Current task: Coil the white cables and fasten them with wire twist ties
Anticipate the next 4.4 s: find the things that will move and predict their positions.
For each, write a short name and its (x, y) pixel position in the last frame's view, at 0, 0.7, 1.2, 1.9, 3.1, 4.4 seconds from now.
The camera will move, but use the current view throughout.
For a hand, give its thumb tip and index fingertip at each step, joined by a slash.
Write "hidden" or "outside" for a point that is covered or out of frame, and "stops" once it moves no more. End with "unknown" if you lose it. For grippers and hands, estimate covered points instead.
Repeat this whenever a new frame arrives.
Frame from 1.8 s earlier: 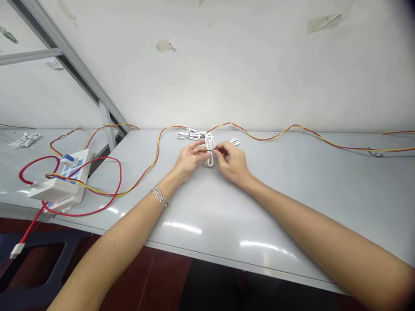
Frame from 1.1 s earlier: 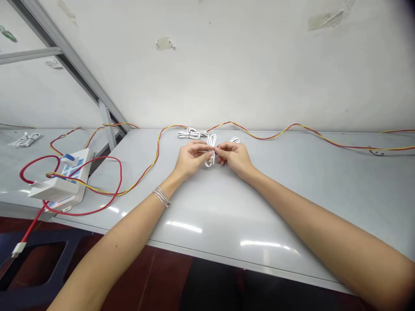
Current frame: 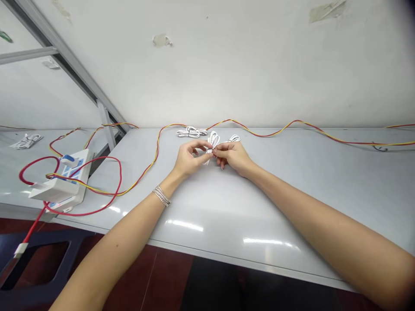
coiled white cable: (211, 148) (202, 145) (199, 143) (195, 141) stops
coiled white cable: (233, 139) (233, 139) (233, 139) (224, 146) (219, 141) (210, 146)
left hand: (212, 154)/(211, 149) (210, 150)/(196, 133) unknown
right hand: (209, 152)/(214, 156) (211, 148)/(212, 145) (217, 149)/(214, 140) (231, 150)/(223, 138) (226, 142)/(220, 139) (214, 152)/(210, 150)

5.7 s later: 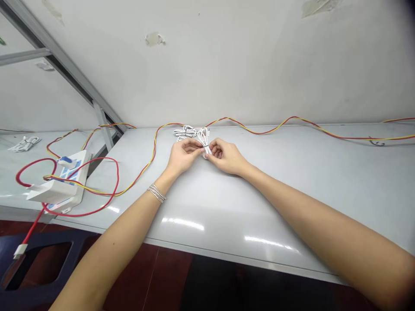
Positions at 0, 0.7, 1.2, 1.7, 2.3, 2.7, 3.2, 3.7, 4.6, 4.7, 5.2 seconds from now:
coiled white cable: (206, 144) (211, 153) (206, 151) (212, 149) (208, 155) stops
black wire twist tie: (206, 147) (207, 150) (204, 149) (207, 146) (197, 139) (203, 146) (211, 145) (206, 143) stops
left hand: (207, 150)/(201, 146) (209, 150)/(208, 152) (207, 147)/(205, 148) (208, 146)/(207, 147) (197, 135)/(195, 140) (201, 140)/(199, 145) (210, 152)/(208, 147) (210, 147)/(204, 147) stops
right hand: (206, 156)/(210, 152) (214, 151)/(214, 148) (205, 147)/(209, 145) unknown

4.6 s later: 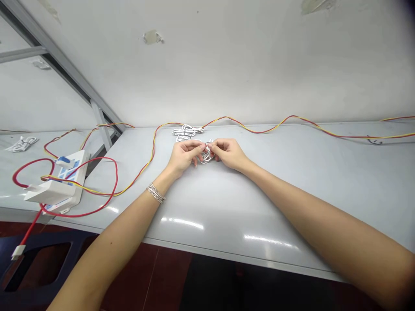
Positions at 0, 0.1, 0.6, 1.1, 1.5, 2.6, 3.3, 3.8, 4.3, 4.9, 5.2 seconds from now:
black wire twist tie: (207, 143) (208, 143) (206, 144) (204, 146) (203, 146) (205, 143) (205, 142) (204, 149) (206, 150) (206, 152) (206, 143)
right hand: (206, 144)/(212, 155) (206, 144)/(212, 155) (209, 148)/(210, 148) (208, 153)/(206, 154) (207, 152)/(204, 155) (205, 145)/(207, 149) (205, 145)/(207, 155) (206, 150)/(209, 154) (208, 150)/(210, 156) (203, 149)/(208, 151) (203, 146)/(208, 151)

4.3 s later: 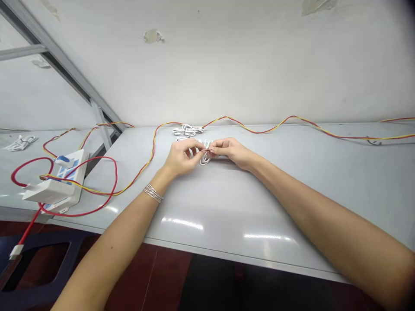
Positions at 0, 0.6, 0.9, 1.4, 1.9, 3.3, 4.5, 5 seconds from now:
black wire twist tie: (206, 149) (206, 151) (206, 143) (204, 143) (204, 147) (200, 143) (202, 148) (201, 147)
left hand: (204, 152)/(206, 151) (204, 153)/(205, 156) (207, 149)/(204, 153) (206, 147)/(203, 153) (205, 148)/(203, 154) (201, 144)/(198, 150) (205, 144)/(202, 151) (201, 143)/(198, 150)
right hand: (208, 150)/(210, 156) (203, 149)/(208, 151) (203, 146)/(208, 150) (202, 151)/(207, 154) (208, 151)/(210, 153) (210, 144)/(209, 142) (207, 150)/(207, 155) (204, 149)/(203, 153)

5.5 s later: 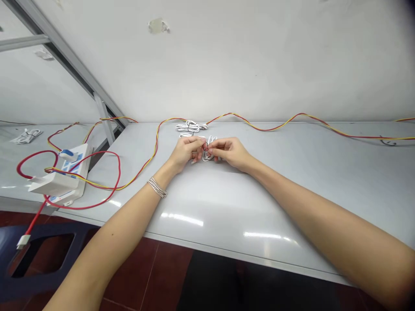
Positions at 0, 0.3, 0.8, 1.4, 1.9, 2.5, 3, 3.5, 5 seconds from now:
black wire twist tie: (206, 147) (206, 148) (207, 146) (206, 140) (206, 140) (209, 141) (207, 142) (209, 141) (210, 138)
left hand: (207, 141)/(205, 148) (207, 145)/(206, 151) (206, 148)/(206, 152) (205, 138)/(202, 143) (207, 137)/(204, 144) (208, 139)/(207, 142) (206, 141)/(205, 146) (207, 139)/(210, 141) (212, 143)/(211, 142)
right hand: (207, 153)/(207, 153) (206, 152)/(207, 153) (206, 152)/(208, 152) (205, 148)/(209, 151) (207, 147)/(211, 150) (208, 149)/(211, 153) (207, 147)/(208, 149) (209, 145)/(209, 150) (212, 144)/(211, 142)

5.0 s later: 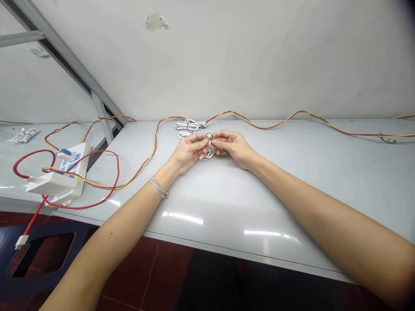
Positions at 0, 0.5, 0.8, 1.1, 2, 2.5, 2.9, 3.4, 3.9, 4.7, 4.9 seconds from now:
right hand: (211, 142)/(211, 140) (211, 143)/(211, 141) (211, 142)/(211, 142) (210, 144)/(210, 146) (212, 147)/(212, 152) (209, 147)/(211, 150) (213, 140)/(214, 144) (212, 142)/(214, 144) (213, 147)/(213, 146) (214, 145)/(213, 142) (213, 145)/(213, 142)

